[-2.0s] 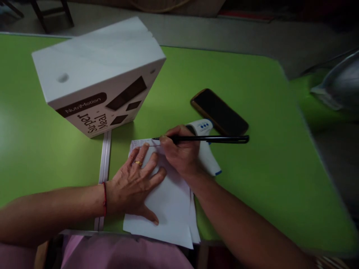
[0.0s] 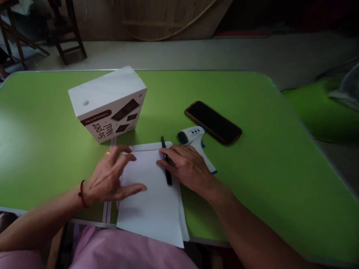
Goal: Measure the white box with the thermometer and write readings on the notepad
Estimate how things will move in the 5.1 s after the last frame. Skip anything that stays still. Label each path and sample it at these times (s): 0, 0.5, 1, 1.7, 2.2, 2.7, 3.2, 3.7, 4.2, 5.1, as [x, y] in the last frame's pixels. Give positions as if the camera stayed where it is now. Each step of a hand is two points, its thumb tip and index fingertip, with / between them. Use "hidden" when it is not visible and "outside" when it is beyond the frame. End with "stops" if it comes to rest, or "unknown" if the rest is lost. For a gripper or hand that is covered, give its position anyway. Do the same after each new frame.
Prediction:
white NutriMotion box: [109, 105] [113, 103] [148, 140] [145, 136] [147, 138] [148, 138] [147, 138] [145, 139] [145, 139] [113, 99]
white and blue infrared thermometer: [196, 142] [196, 142] [198, 138] [226, 143] [179, 154] [180, 154] [179, 155] [219, 132] [188, 144] [174, 138]
black pen: [166, 161] [165, 160] [179, 173] [179, 173] [179, 173] [179, 173] [179, 173] [179, 173] [179, 173] [177, 163]
left hand: [146, 190]/[138, 159] [110, 134]/[96, 119] [134, 164]/[123, 139] [135, 161]/[128, 136] [136, 162]/[130, 138] [135, 163]/[129, 136] [135, 164]/[129, 136] [134, 166]/[123, 138] [134, 168]/[127, 142] [128, 158]/[121, 137]
right hand: [158, 159]/[159, 153] [158, 159]/[158, 155] [169, 159]/[164, 155] [203, 157]/[194, 144] [172, 164]/[160, 155] [173, 165]/[160, 154] [172, 166]/[161, 162] [204, 142]/[207, 135] [172, 144]/[183, 147] [178, 159]/[166, 147]

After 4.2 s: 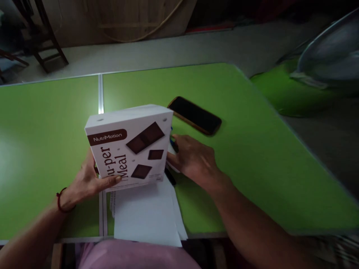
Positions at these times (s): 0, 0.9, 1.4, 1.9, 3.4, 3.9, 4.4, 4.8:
white NutriMotion box: [130, 147] [93, 111] stops
white and blue infrared thermometer: [173, 145] [157, 144] stops
black pen: [169, 175] [164, 167] [168, 153] [169, 159] stops
left hand: [122, 179]/[113, 153] [116, 169]/[105, 150] [139, 198]/[133, 168] [139, 195]/[134, 167] stops
right hand: [158, 147]/[169, 148] [165, 163]/[151, 153] [147, 145]/[137, 144] [140, 154]/[141, 158] stops

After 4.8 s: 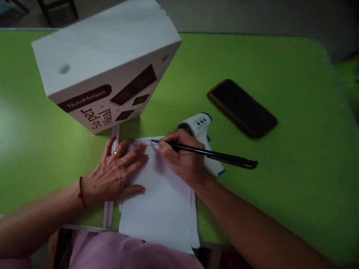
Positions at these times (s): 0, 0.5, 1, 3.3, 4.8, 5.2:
white NutriMotion box: [108, 68] [108, 68] [108, 68] [104, 75] [152, 122] [161, 124]
white and blue infrared thermometer: [201, 134] [201, 134] [201, 134] [199, 133] [207, 175] [215, 169]
black pen: [202, 152] [201, 153] [203, 152] [165, 196] stops
left hand: [147, 190]/[146, 159] [148, 191]/[146, 160] [148, 191]/[146, 160] [108, 122]/[91, 105] [129, 158]/[115, 118] [133, 165]/[121, 113]
right hand: [161, 141]/[163, 146] [162, 142]/[164, 147] [164, 140]/[166, 145] [182, 144]/[186, 139] [183, 202]/[177, 185] [190, 209]/[177, 187]

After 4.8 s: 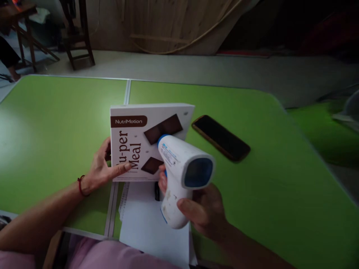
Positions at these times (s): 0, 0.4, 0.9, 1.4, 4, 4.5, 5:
white NutriMotion box: [149, 143] [153, 144] [152, 144] [151, 144] [116, 108] stops
white and blue infrared thermometer: [181, 176] [184, 171] [185, 171] [183, 171] [186, 154] stops
black pen: [157, 191] [157, 191] [157, 191] [157, 191] [187, 177] [197, 175] [190, 173]
left hand: [133, 166]/[124, 139] [136, 170]/[129, 136] [135, 170]/[128, 136] [135, 170]/[128, 137] [152, 191]/[151, 169] [150, 192]/[148, 171] [150, 193]/[149, 171]
right hand: [169, 197]/[167, 188] [172, 199]/[166, 188] [172, 194]/[167, 183] [171, 190]/[166, 183] [172, 168]/[165, 162] [164, 165]/[164, 165] [161, 164]/[160, 165]

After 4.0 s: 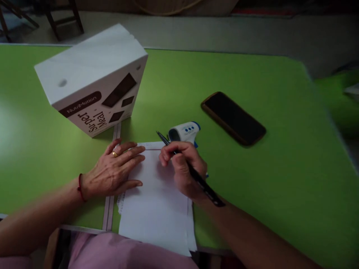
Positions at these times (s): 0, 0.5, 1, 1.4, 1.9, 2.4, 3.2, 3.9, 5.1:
black pen: [189, 167] [200, 164] [191, 162] [190, 162] [193, 161] [192, 162] [193, 161] stops
right hand: [171, 158]/[162, 150] [160, 152]/[160, 152] [157, 151]/[156, 153] [157, 152]/[155, 154] [158, 150]/[157, 152] [158, 151]/[157, 153] [160, 149]/[159, 153] stops

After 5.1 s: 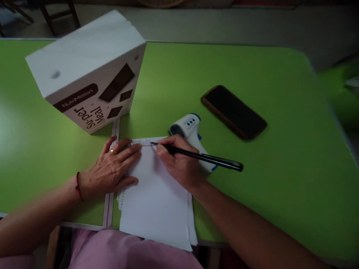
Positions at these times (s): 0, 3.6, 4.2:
white NutriMotion box: [91, 74] [131, 118] [135, 118]
white and blue infrared thermometer: [190, 134] [185, 177] [183, 159]
left hand: [141, 181]/[141, 156] [117, 147]/[108, 121] [119, 151]/[109, 115]
right hand: [160, 145]/[160, 147] [192, 199]/[147, 176] [182, 184]/[150, 160]

